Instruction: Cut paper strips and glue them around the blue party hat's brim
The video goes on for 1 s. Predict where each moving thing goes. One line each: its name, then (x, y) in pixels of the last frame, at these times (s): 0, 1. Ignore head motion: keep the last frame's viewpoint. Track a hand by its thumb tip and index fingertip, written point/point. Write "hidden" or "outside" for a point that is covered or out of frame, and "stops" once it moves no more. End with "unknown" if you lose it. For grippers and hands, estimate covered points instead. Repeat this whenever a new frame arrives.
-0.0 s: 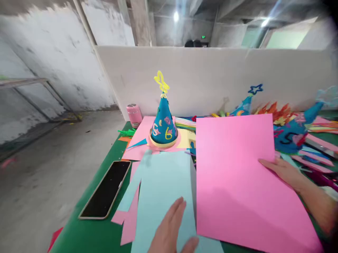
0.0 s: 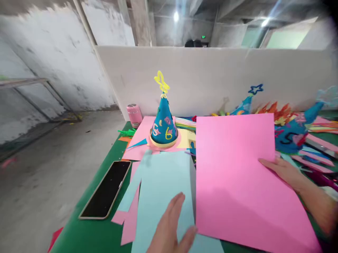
left hand: (190, 227)/(185, 198) (192, 185)/(191, 192)

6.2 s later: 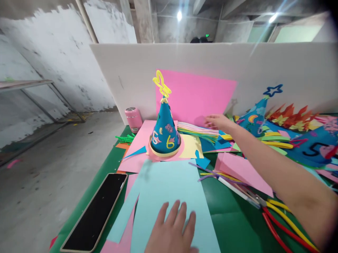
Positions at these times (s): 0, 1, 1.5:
left hand: (201, 239)/(197, 209) (207, 148)/(204, 143) (206, 147)/(204, 142)
right hand: (203, 119)/(203, 119) (220, 144)/(218, 139) (223, 149)/(222, 144)

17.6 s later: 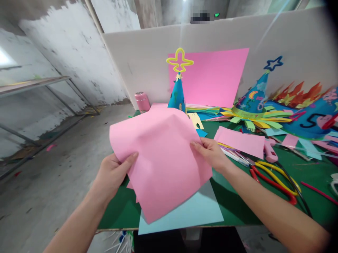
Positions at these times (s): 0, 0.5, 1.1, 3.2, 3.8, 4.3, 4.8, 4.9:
light pink paper sheet: (161, 160) (138, 133) (140, 138) stops
light blue paper sheet: (190, 211) (190, 211) (190, 211) hidden (200, 186) (194, 176) (191, 168) (191, 167)
purple and yellow pipe cleaners: (227, 149) (227, 149) (227, 149) (212, 130) (217, 134) stops
white pen: (234, 157) (234, 157) (234, 157) (219, 143) stops
pink paper offcut: (240, 142) (240, 142) (240, 142) (234, 131) stops
left hand: (140, 156)/(137, 155) (120, 118)/(121, 117) (132, 128)/(129, 127) unknown
right hand: (190, 143)/(190, 149) (196, 185)/(189, 169) (205, 225)/(198, 196) (219, 147)/(214, 141) (257, 230)/(228, 216) (237, 213)/(223, 208) (231, 206)/(229, 210) (229, 202)/(231, 209)

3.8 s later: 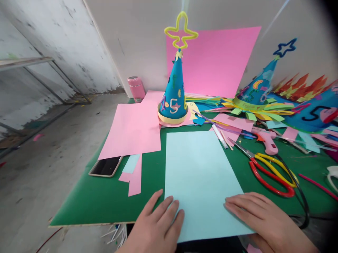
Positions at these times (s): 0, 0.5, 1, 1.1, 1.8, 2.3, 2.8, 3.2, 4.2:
light blue paper sheet: (200, 179) (194, 169) (192, 163) stops
left hand: (177, 224)/(184, 213) (168, 217)/(177, 209) (169, 196)/(172, 203) (169, 193)/(171, 200) (216, 236)/(214, 205) (217, 238)/(209, 198) (214, 236)/(208, 198) (213, 234)/(208, 198) (209, 234)/(207, 198)
right hand: (255, 221)/(225, 208) (235, 205)/(221, 200) (229, 198)/(227, 202) (227, 194)/(229, 201) (221, 186)/(222, 188) (225, 183)/(220, 175) (226, 183)/(220, 172) (227, 182)/(222, 170) (213, 229)/(206, 202)

